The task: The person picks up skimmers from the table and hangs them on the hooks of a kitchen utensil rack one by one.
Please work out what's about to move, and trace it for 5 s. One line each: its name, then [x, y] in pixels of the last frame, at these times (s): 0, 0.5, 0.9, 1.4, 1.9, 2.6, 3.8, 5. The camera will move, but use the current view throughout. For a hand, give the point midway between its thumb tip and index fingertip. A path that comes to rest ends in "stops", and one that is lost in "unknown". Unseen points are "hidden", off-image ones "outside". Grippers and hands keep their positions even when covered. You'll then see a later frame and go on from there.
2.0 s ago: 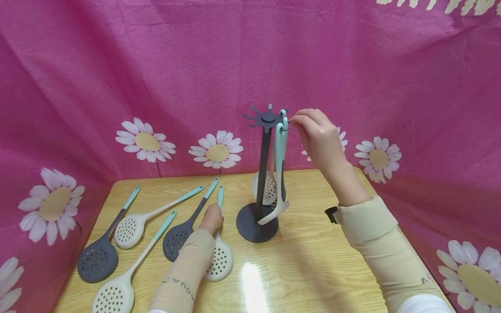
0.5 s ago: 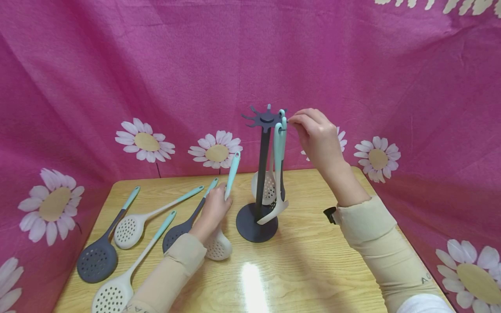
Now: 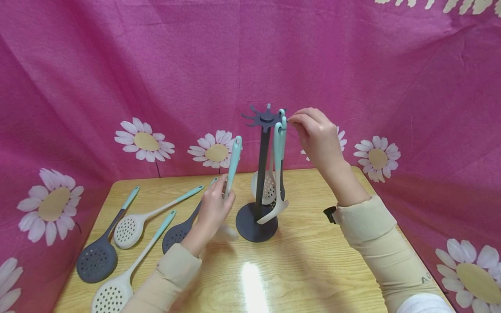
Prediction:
white skimmer with mint handle: [228, 193] [236, 186] [246, 181] [248, 186] [256, 184] stops
left hand: [235, 181] [243, 178] [252, 175] [255, 179] [261, 179] [262, 178] [224, 182] [210, 200]

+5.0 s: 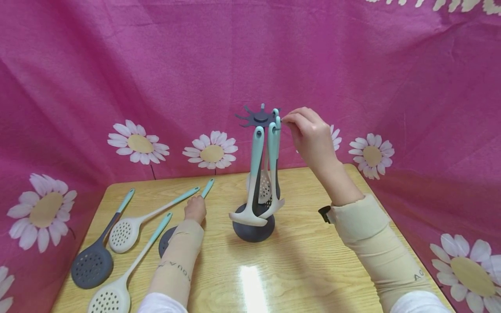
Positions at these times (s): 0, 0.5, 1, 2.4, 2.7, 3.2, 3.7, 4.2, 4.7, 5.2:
dark gray skimmer with mint handle: [186, 222] hidden hidden [208, 181] [211, 176] [216, 173] [218, 173] [222, 176] [228, 178] [233, 176]

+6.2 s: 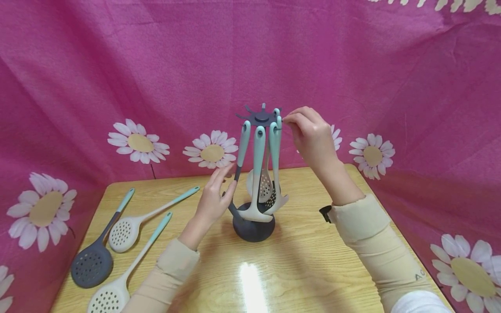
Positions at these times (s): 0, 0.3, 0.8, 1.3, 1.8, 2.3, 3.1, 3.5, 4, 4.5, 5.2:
white skimmer with mint handle: [128, 273] [128, 273] [128, 273] [128, 273] [128, 272] [128, 272] [136, 264] [160, 232] [181, 194] [189, 176] [205, 163]
left hand: [238, 173] [222, 173] [195, 192] [173, 216] [168, 225] [167, 224] [175, 214] [188, 194] [197, 169] [203, 152] [220, 136]

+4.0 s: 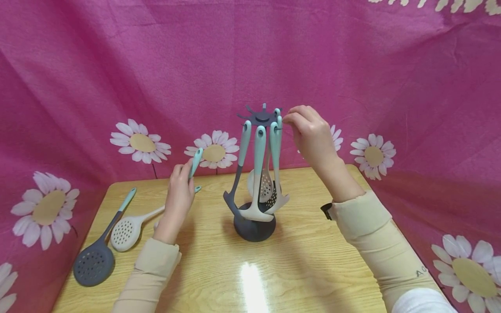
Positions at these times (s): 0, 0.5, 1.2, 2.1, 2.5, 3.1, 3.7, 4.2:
white skimmer with mint handle: [182, 193] [190, 175] [206, 162] [225, 161] [230, 163] [235, 163] [237, 164] [235, 167]
left hand: [198, 168] [204, 151] [221, 136] [238, 135] [240, 138] [242, 139] [242, 142] [220, 167]

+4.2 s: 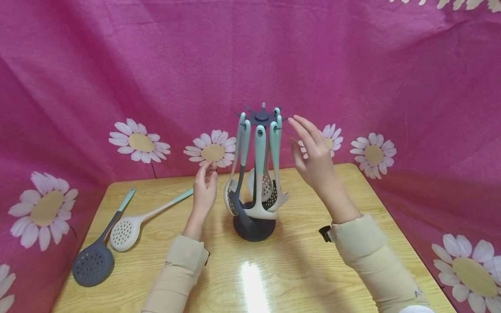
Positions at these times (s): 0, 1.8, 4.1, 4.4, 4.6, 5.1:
white skimmer with mint handle: [259, 179] [261, 179] [272, 177] [274, 176] stops
dark gray skimmer with mint handle: [241, 175] [242, 176] [252, 181] [254, 183] [255, 183] [259, 183]
white skimmer with mint handle: [234, 167] [235, 168] [236, 178] [238, 181] [240, 182] [243, 184]
left hand: [220, 167] [245, 214] unknown
right hand: [293, 132] [262, 222] stops

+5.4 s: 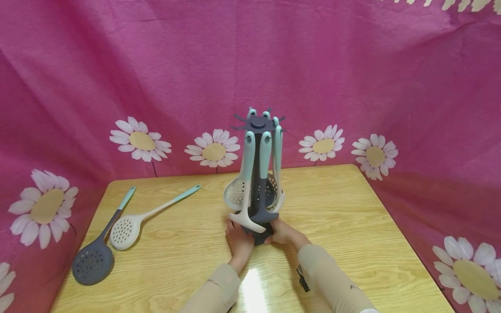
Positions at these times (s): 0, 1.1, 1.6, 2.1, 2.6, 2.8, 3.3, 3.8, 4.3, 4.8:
left hand: [246, 222] [246, 224] [240, 227] [206, 208] [190, 198] [187, 197] [182, 194] [179, 198] [181, 201] [185, 198]
right hand: [266, 226] [266, 225] [276, 219] [309, 176] [309, 143] [299, 134] [287, 132] stops

